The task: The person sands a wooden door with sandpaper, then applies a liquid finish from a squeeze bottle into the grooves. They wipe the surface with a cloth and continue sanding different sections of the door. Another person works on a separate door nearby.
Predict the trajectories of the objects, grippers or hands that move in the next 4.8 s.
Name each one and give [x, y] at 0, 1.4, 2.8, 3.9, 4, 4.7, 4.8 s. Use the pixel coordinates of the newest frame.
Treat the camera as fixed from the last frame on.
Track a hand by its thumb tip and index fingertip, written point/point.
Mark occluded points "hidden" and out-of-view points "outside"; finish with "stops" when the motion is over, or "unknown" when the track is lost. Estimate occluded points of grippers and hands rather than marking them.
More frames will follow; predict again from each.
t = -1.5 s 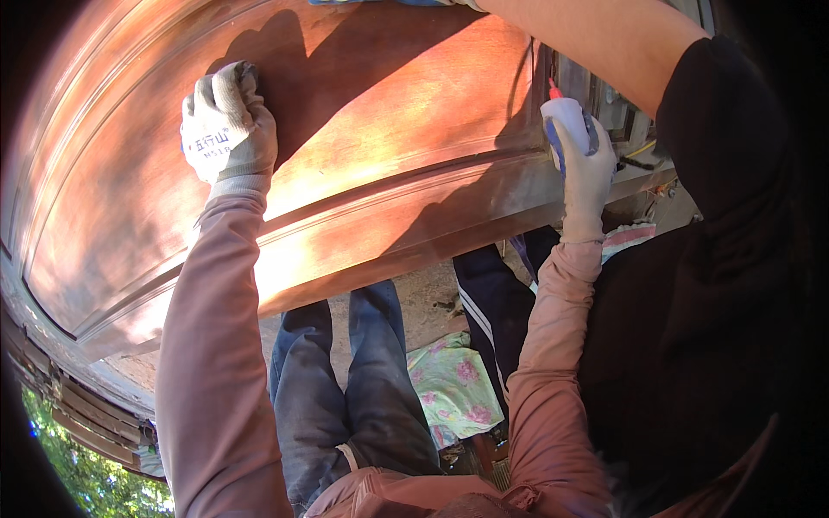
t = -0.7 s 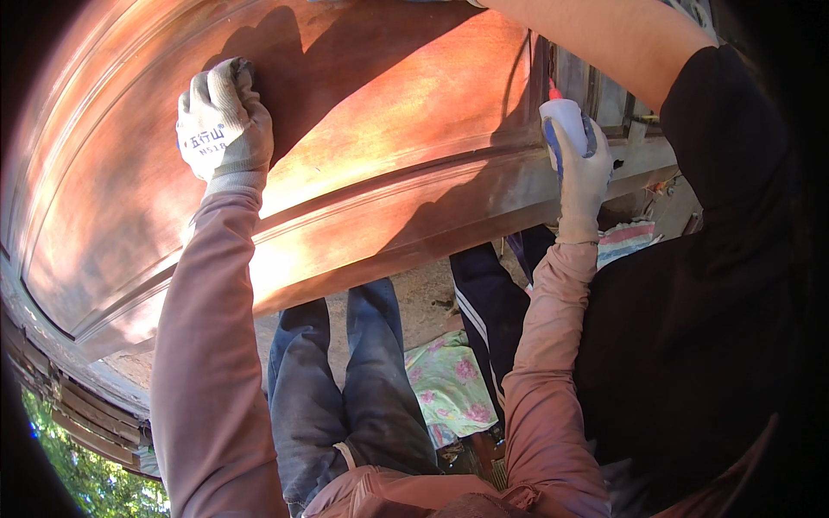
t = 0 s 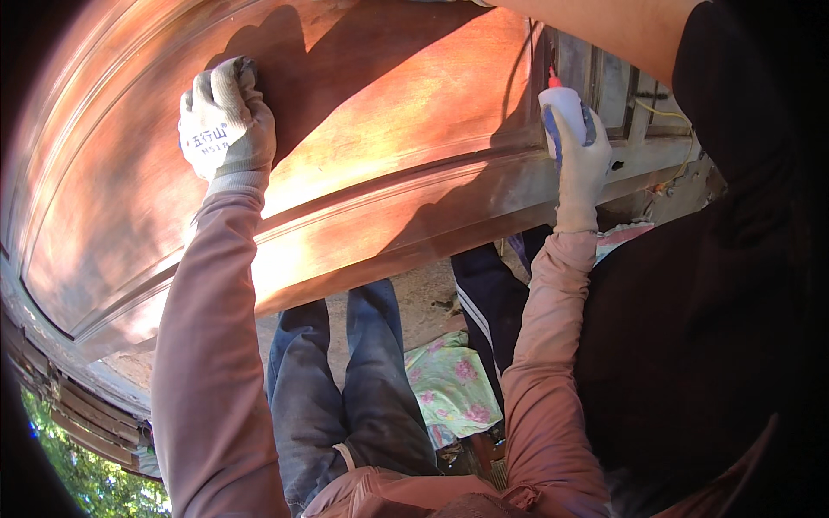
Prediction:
white squeeze bottle with red nozzle: [562, 113] [564, 133] outside [551, 498] [559, 493] [658, 448] [665, 439]
folded gray sandpaper: [245, 73] [247, 71] outside [556, 486] [564, 481] [654, 433] [656, 423]
left hand: [245, 80]/[248, 69] [247, 80]/[251, 63] outside [551, 486]/[557, 485] [559, 482]/[565, 481] [654, 431]/[656, 429] [657, 422]/[659, 419]
right hand: [552, 109]/[574, 106] [555, 130]/[576, 124] outside [533, 488]/[552, 483] [541, 485]/[560, 478] [641, 434]/[661, 434] [646, 429]/[666, 425]

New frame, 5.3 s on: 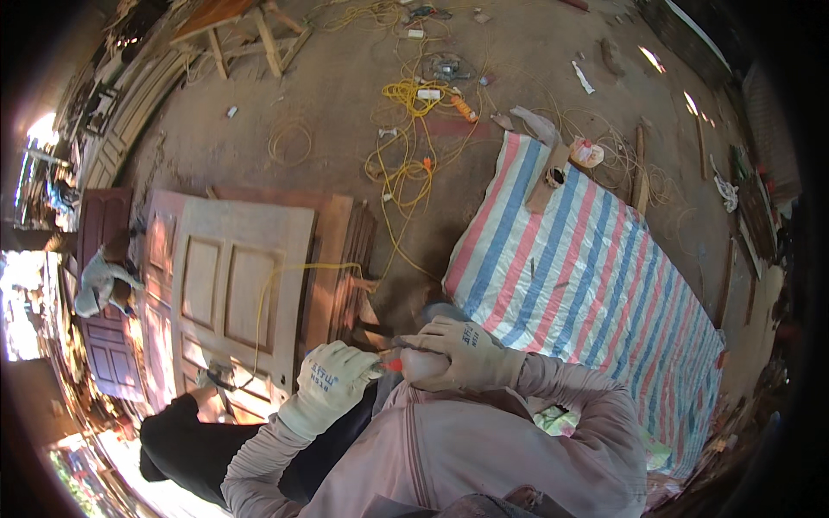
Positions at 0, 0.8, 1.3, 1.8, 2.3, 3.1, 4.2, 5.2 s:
white squeeze bottle with red nozzle: [418, 364] [453, 52] [558, 119] [567, 152] stops
folded gray sandpaper: [377, 366] [410, 61] [416, 88] [404, 133] [390, 134] [368, 135] [257, 142] hidden
left hand: [372, 372]/[373, 360] [409, 68]/[413, 50] [423, 93]/[420, 87] [407, 130]/[404, 139] [423, 130]/[422, 141] [346, 137]/[358, 130] [249, 155]/[249, 147] [256, 157]/[257, 154]
right hand: [418, 382]/[400, 342] [431, 92]/[441, 72] [546, 131]/[558, 140] [559, 163]/[571, 173] [533, 162]/[548, 176] [451, 63]/[451, 56] [207, 76]/[210, 73] [167, 159]/[163, 163]

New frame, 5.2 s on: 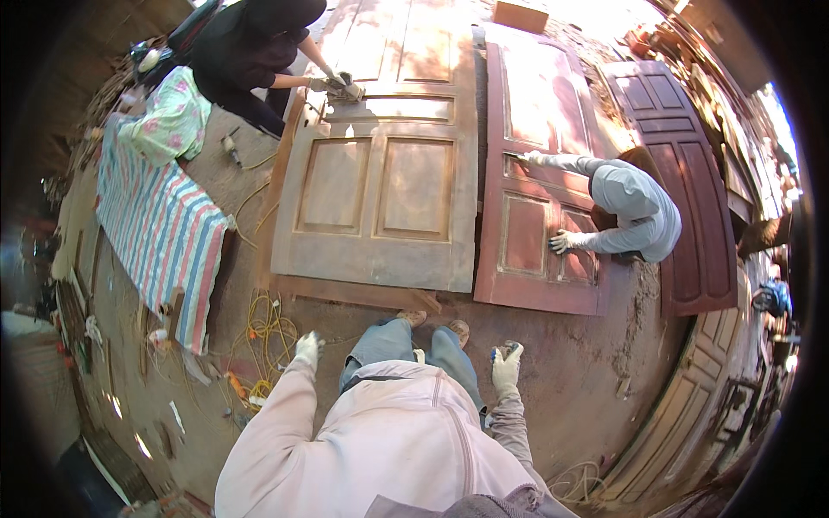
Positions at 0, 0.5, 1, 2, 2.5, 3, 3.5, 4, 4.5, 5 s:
small stained cloth wad: [506, 350] [525, 350] [503, 352] [337, 302] [303, 228] [215, 179] [184, 117] [212, 59] [263, 32] [273, 41]
left hand: [315, 329]/[319, 334] [361, 364]/[364, 363] [331, 348]/[335, 349] [209, 357]/[214, 359] [170, 305]/[174, 312] [156, 258]/[162, 264] [165, 186]/[170, 189] [206, 109]/[209, 112] [216, 78]/[216, 79] [287, 10]/[287, 12]
right hand: [495, 350]/[507, 345] [514, 350]/[517, 348] [499, 337]/[496, 340] [328, 297]/[331, 296] [304, 219]/[303, 225] [208, 181]/[212, 182] [181, 118]/[184, 116] [211, 58]/[214, 58] [267, 28]/[269, 31] [276, 38]/[279, 40]

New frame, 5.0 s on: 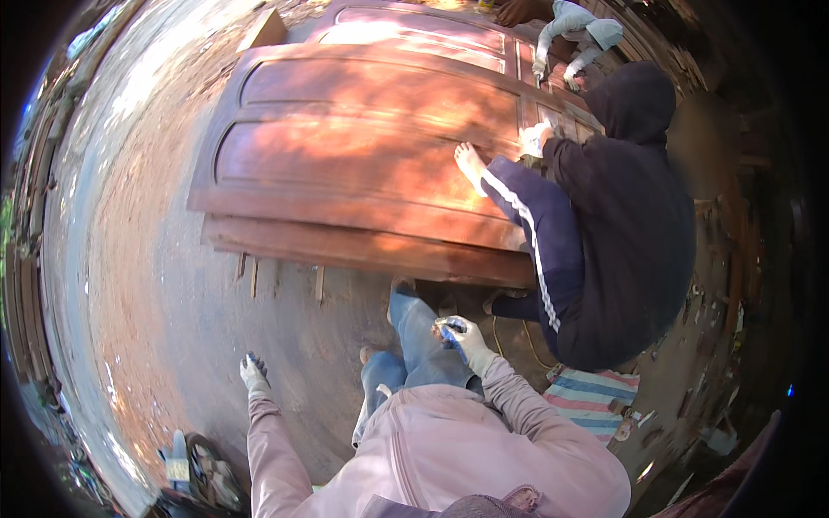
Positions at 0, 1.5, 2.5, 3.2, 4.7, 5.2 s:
small stained cloth wad: [442, 332] [475, 217] [430, 207] [320, 199] [301, 213] [277, 216]
left hand: [246, 353]/[249, 353] [359, 162]/[340, 155] [366, 164]/[348, 153] [245, 214]/[229, 207] [233, 200]/[218, 199] [231, 204]/[218, 202]
right hand: [437, 327]/[435, 323] [467, 214]/[470, 212] [434, 203]/[432, 207] [322, 205]/[322, 198] [304, 216]/[299, 212] [278, 219]/[278, 218]

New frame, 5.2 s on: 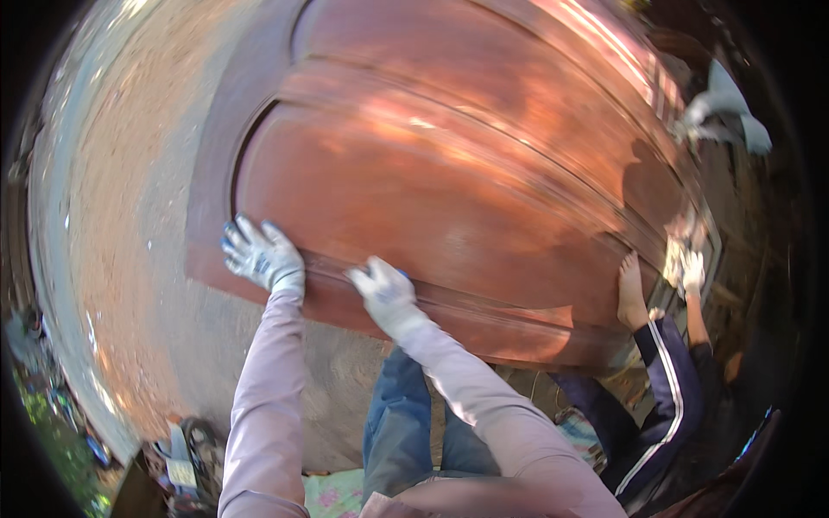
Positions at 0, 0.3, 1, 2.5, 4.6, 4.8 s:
small stained cloth wad: [356, 275] [564, 358] [513, 492] hidden [672, 343] [660, 335]
left hand: [264, 225]/[237, 218] [257, 218]/[231, 212] [514, 455]/[521, 442] [655, 350]/[650, 339] [633, 351]/[626, 358] [637, 351]/[630, 357]
right hand: [359, 282]/[357, 278] [565, 355]/[567, 353] [518, 490]/[522, 486] [611, 471]/[608, 472] [669, 343]/[667, 341] [660, 343]/[659, 339]

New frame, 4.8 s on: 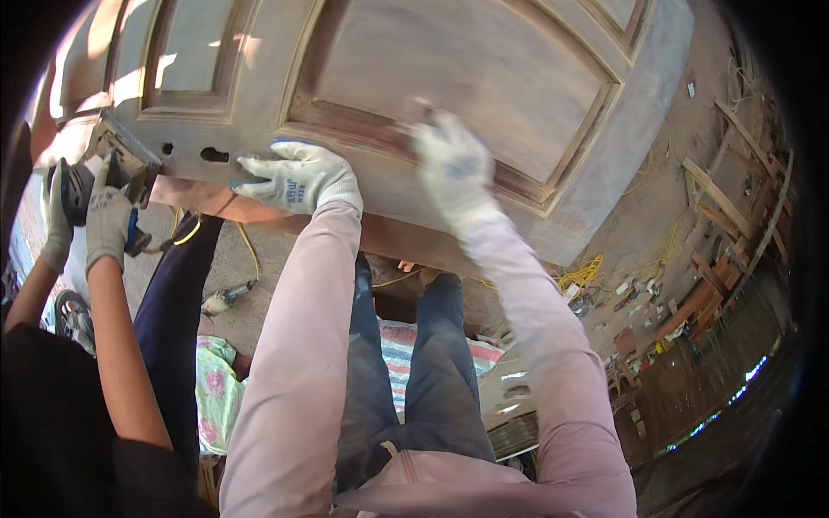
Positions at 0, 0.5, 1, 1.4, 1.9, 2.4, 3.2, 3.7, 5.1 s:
folded gray sandpaper: hidden [249, 157] [262, 163] [256, 165] [250, 163] [251, 165] [622, 181] [610, 184] [603, 182]
small stained cloth wad: [418, 114] [346, 114] [292, 104] [523, 183] [540, 191] [529, 180] [520, 173] [510, 171] [594, 66]
left hand: [273, 145]/[239, 160] [279, 145]/[245, 153] [283, 166]/[258, 164] [280, 166]/[255, 166] [270, 168]/[247, 163] [269, 169]/[245, 165] [505, 198]/[519, 179] [506, 178]/[523, 175] [581, 90]/[587, 79]
right hand: [423, 142]/[421, 129] [366, 145]/[357, 128] [329, 126]/[322, 116] [509, 191]/[509, 177] [531, 203]/[528, 190] [530, 180]/[524, 165] [584, 173]/[605, 164] [589, 174]/[614, 177] [581, 175]/[603, 176]

